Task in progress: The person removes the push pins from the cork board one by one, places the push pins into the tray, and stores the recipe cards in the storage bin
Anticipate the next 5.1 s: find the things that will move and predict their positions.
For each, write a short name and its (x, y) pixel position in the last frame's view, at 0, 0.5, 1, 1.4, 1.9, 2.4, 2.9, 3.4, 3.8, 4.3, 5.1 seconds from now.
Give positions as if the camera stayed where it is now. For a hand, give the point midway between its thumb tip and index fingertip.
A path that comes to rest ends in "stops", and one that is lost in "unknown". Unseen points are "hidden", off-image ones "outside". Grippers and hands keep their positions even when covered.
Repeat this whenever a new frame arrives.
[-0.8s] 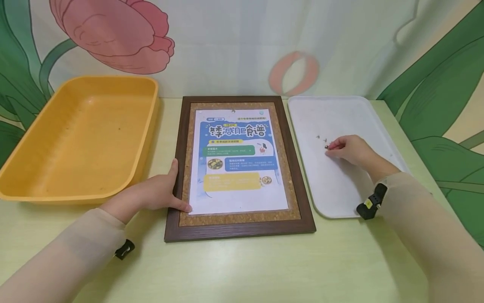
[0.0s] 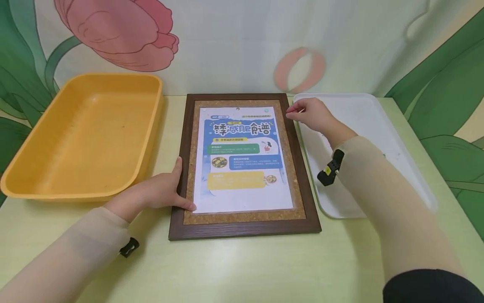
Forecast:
light blue push pin: (266, 109) (266, 109) (266, 109) (266, 109) (267, 109) (267, 109) (266, 108) (264, 109) (263, 110) (275, 112) (288, 122)
right hand: (285, 117) (269, 113) (263, 115) (264, 114) (265, 113) (266, 114) (266, 113) (262, 112) (262, 116) (273, 119) (287, 126)

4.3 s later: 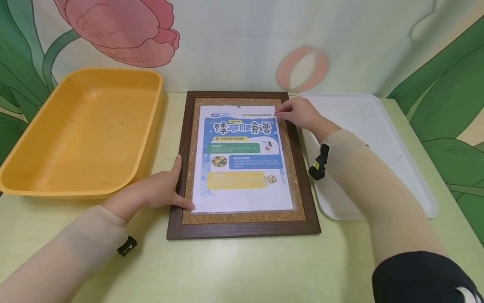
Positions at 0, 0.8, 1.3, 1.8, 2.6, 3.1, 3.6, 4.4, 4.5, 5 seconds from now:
light blue push pin: (276, 111) (289, 121) (308, 126) (326, 134) (328, 144) stops
right hand: (274, 118) (288, 125) (305, 130) (321, 137) (324, 145) (323, 145) (314, 134) (264, 116) (261, 115) (249, 110)

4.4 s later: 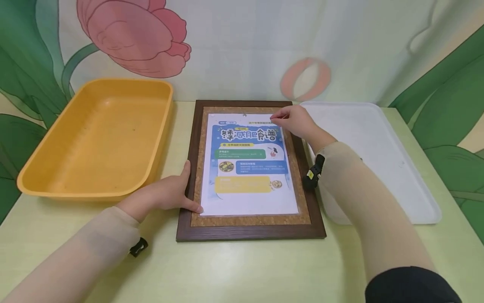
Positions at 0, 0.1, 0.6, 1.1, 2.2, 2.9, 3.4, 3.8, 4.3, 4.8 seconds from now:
right hand: (269, 123) (266, 122) (255, 117) (249, 117) (245, 119) (246, 118) (245, 120) stops

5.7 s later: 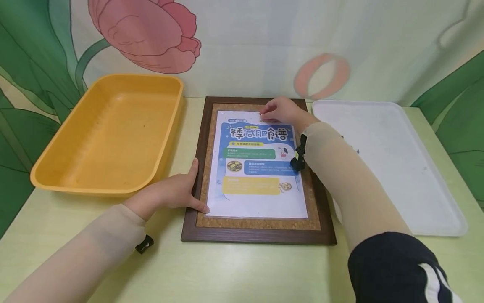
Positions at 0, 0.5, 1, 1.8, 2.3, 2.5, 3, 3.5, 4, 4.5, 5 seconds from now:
silver push pin: (260, 114) (266, 117) (271, 124) (289, 135) (306, 141) (312, 143) (329, 148) (339, 153) (344, 158) stops
right hand: (259, 120) (264, 123) (270, 128) (287, 138) (302, 142) (308, 143) (323, 148) (331, 153) (338, 158) stops

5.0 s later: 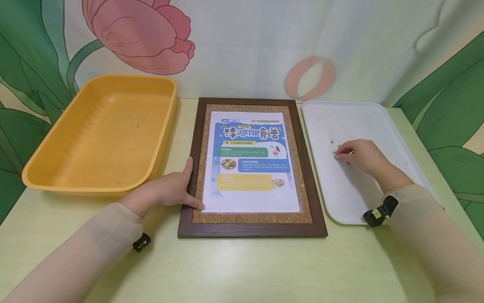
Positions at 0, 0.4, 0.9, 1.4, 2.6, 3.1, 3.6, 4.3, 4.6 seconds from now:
right hand: (330, 157) (329, 149) (306, 136) (271, 120) (223, 116) (217, 117) stops

